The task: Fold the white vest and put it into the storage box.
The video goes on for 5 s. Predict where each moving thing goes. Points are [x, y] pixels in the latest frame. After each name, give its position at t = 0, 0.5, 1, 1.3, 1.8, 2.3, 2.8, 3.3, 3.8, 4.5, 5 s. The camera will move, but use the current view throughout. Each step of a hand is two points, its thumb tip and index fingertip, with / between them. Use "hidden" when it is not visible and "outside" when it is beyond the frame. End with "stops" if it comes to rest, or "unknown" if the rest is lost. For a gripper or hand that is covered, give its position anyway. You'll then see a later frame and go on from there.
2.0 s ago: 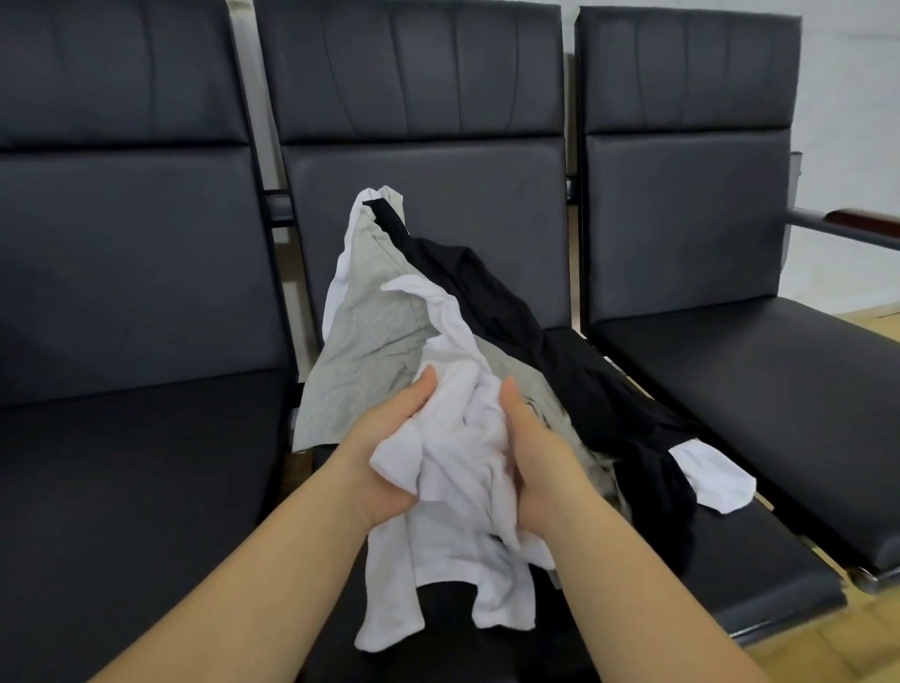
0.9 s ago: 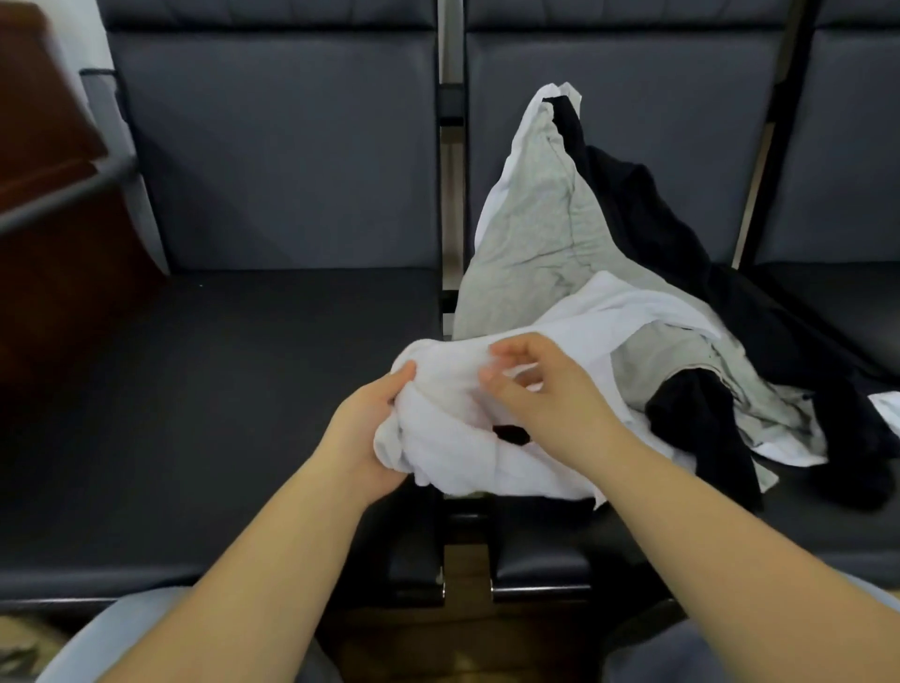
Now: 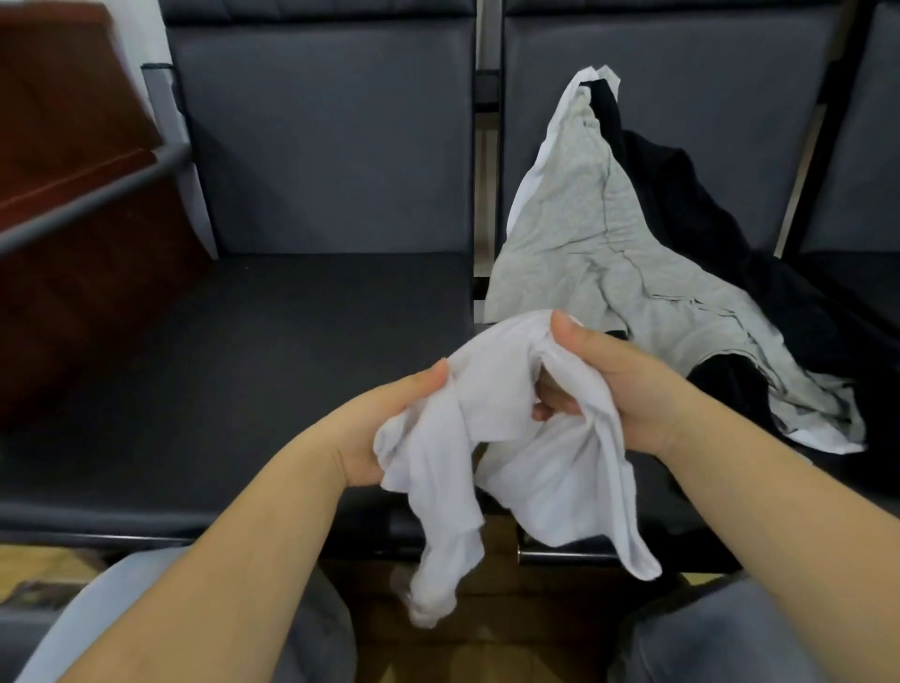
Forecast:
white vest: [506, 408] [563, 393] [482, 506] [466, 531] [481, 519] [487, 511] [479, 503] [473, 494] [476, 522] [487, 529] [511, 524]
left hand: [450, 370]/[476, 398] [419, 379]/[435, 383] [363, 344]/[394, 382] [420, 375]/[427, 405] [450, 387]/[465, 404] [422, 357]/[413, 425] [441, 365]/[456, 347] [411, 347]/[422, 318] [431, 372]/[435, 352] [450, 423]/[418, 408] [392, 412]/[371, 447]
right hand: [552, 316]/[516, 361] [635, 270]/[587, 314] [464, 580]/[450, 531] [433, 580]/[447, 546] [441, 388]/[424, 416] [487, 394]/[455, 407] [448, 431]/[431, 416] [481, 465]/[435, 422] [467, 416]/[428, 391] [513, 367]/[457, 367] [595, 305]/[580, 311]

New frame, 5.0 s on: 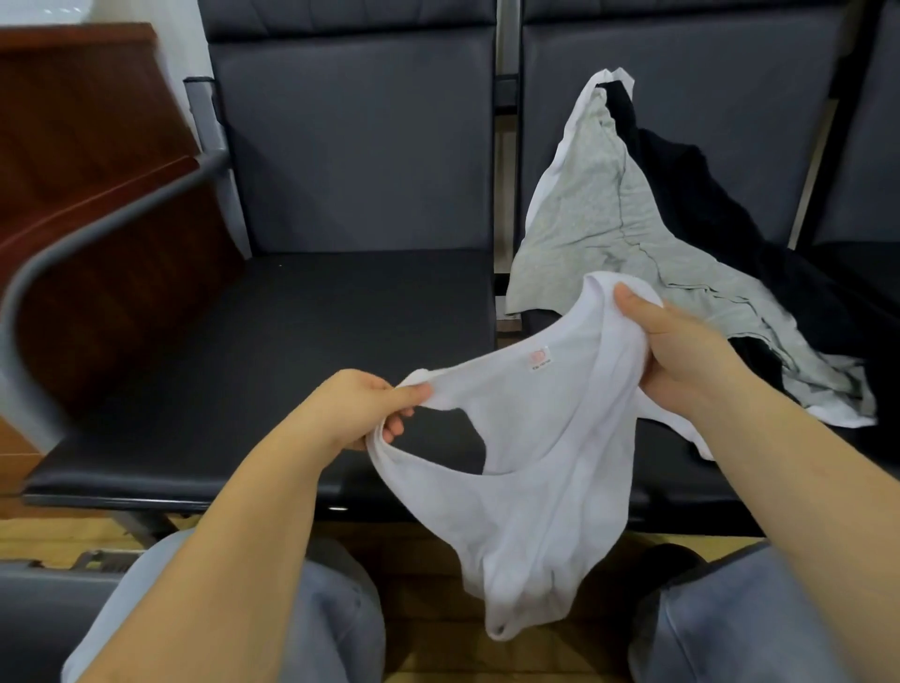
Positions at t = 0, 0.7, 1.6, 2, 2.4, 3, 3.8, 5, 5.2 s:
white vest: [541, 486] [501, 515] [384, 523] [384, 458] [390, 439] [398, 457] [405, 378] [401, 425] [405, 433]
left hand: [430, 387]/[412, 419] [384, 360]/[394, 329] outside/[47, 87] [151, 203]/[208, 175] [312, 323]/[291, 258] [371, 371]/[343, 337] [340, 280]/[307, 240] [360, 367]/[331, 370] [366, 393]/[334, 380]
right hand: [616, 287]/[601, 295] [594, 331]/[585, 346] [586, 90]/[635, 142] [493, 181]/[530, 206] [443, 242]/[446, 218] [385, 359]/[405, 316] [400, 277]/[410, 260] [396, 370]/[425, 362] [399, 381]/[425, 366]

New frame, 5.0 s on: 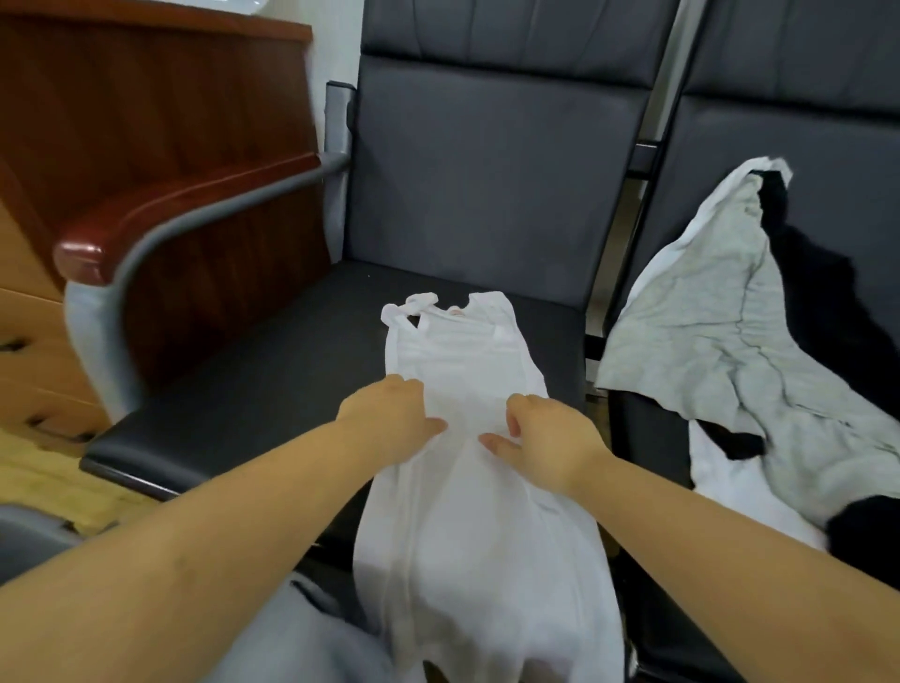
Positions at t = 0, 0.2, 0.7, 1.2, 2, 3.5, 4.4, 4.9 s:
white vest: [475, 493] [475, 501] [479, 497] [475, 504] [493, 514] [566, 578] [502, 594] [512, 600]
left hand: [446, 416]/[412, 409] [445, 446]/[412, 420] [351, 402]/[365, 409] [365, 411]/[361, 426] [320, 391]/[311, 410] [624, 474]/[620, 492] [422, 423]/[436, 444] [444, 401]/[460, 421]
right hand: [482, 430]/[514, 428] [482, 441]/[510, 429] [595, 406]/[582, 415] [578, 434]/[566, 441] [692, 446]/[671, 438] [628, 433]/[606, 458] [556, 604]/[566, 606] [642, 466]/[620, 474]

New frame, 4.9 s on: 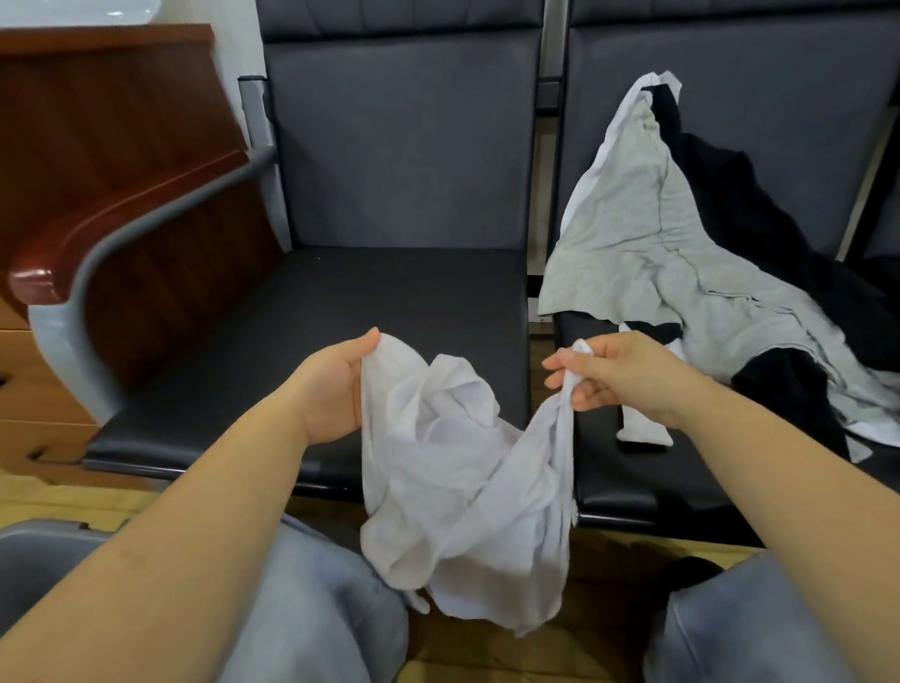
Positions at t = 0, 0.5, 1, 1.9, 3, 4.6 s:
white vest: [467, 486] [467, 499] [496, 507] [560, 502] [567, 451] [536, 341]
left hand: [383, 338]/[402, 354] [371, 342]/[375, 381] [319, 286]/[314, 337] [143, 214]/[193, 276] [148, 230]/[135, 161] [365, 221]/[362, 177]
right hand: [556, 357]/[543, 369] [600, 391]/[594, 361] [763, 333]/[719, 339] outside outside [725, 184]/[725, 159]

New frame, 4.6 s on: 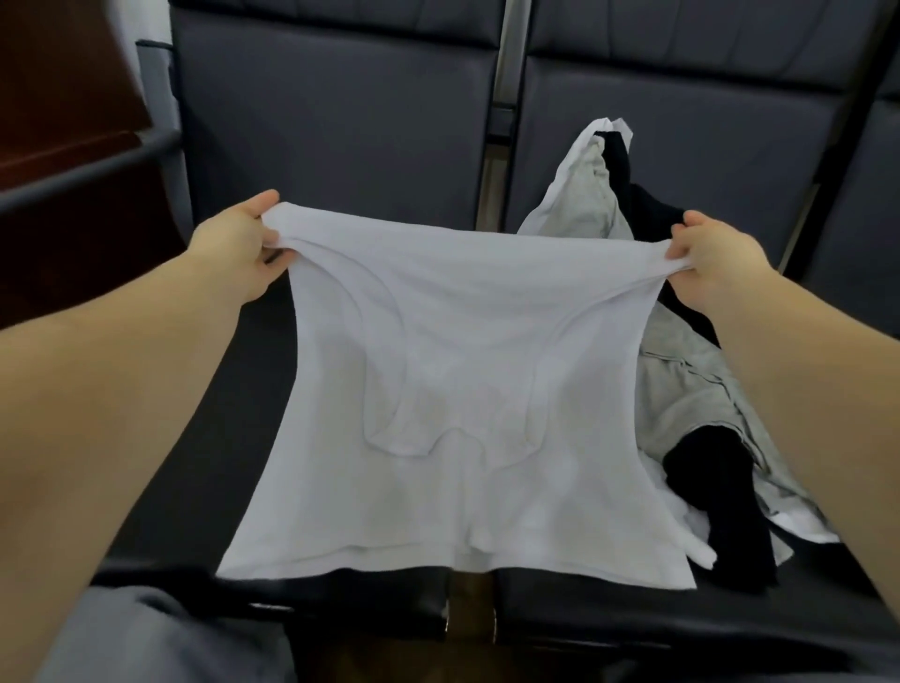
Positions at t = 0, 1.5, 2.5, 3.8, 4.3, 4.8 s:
white vest: [467, 401] [489, 494] [482, 490] [590, 483] [564, 480] [553, 480]
left hand: [274, 246]/[274, 193] [276, 527]/[224, 535] [280, 453]/[270, 474] [648, 460]/[667, 468] [518, 440]/[489, 406] [513, 468]/[512, 459]
right hand: [671, 253]/[673, 224] [347, 531]/[356, 501] [270, 522]/[270, 494] [693, 527]/[699, 505] [565, 479]/[569, 436] [573, 460]/[601, 430]

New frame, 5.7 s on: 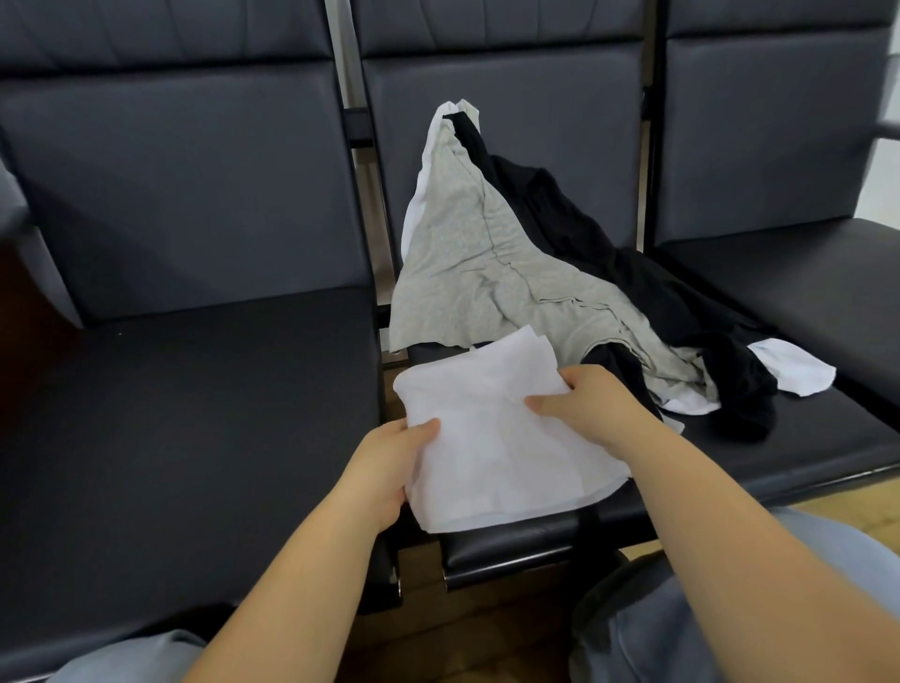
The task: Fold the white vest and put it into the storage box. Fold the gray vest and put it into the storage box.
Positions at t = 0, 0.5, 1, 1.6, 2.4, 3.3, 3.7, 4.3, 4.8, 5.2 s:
white vest: [492, 434] [483, 438] [422, 438] [141, 509] outside outside outside outside outside outside
left hand: [440, 425]/[439, 426] [421, 433]/[404, 383] [316, 444]/[301, 375] outside outside unknown
right hand: [525, 399]/[538, 406] [535, 399]/[513, 341] [451, 396]/[426, 356] [68, 478]/[9, 426] outside outside outside outside outside outside

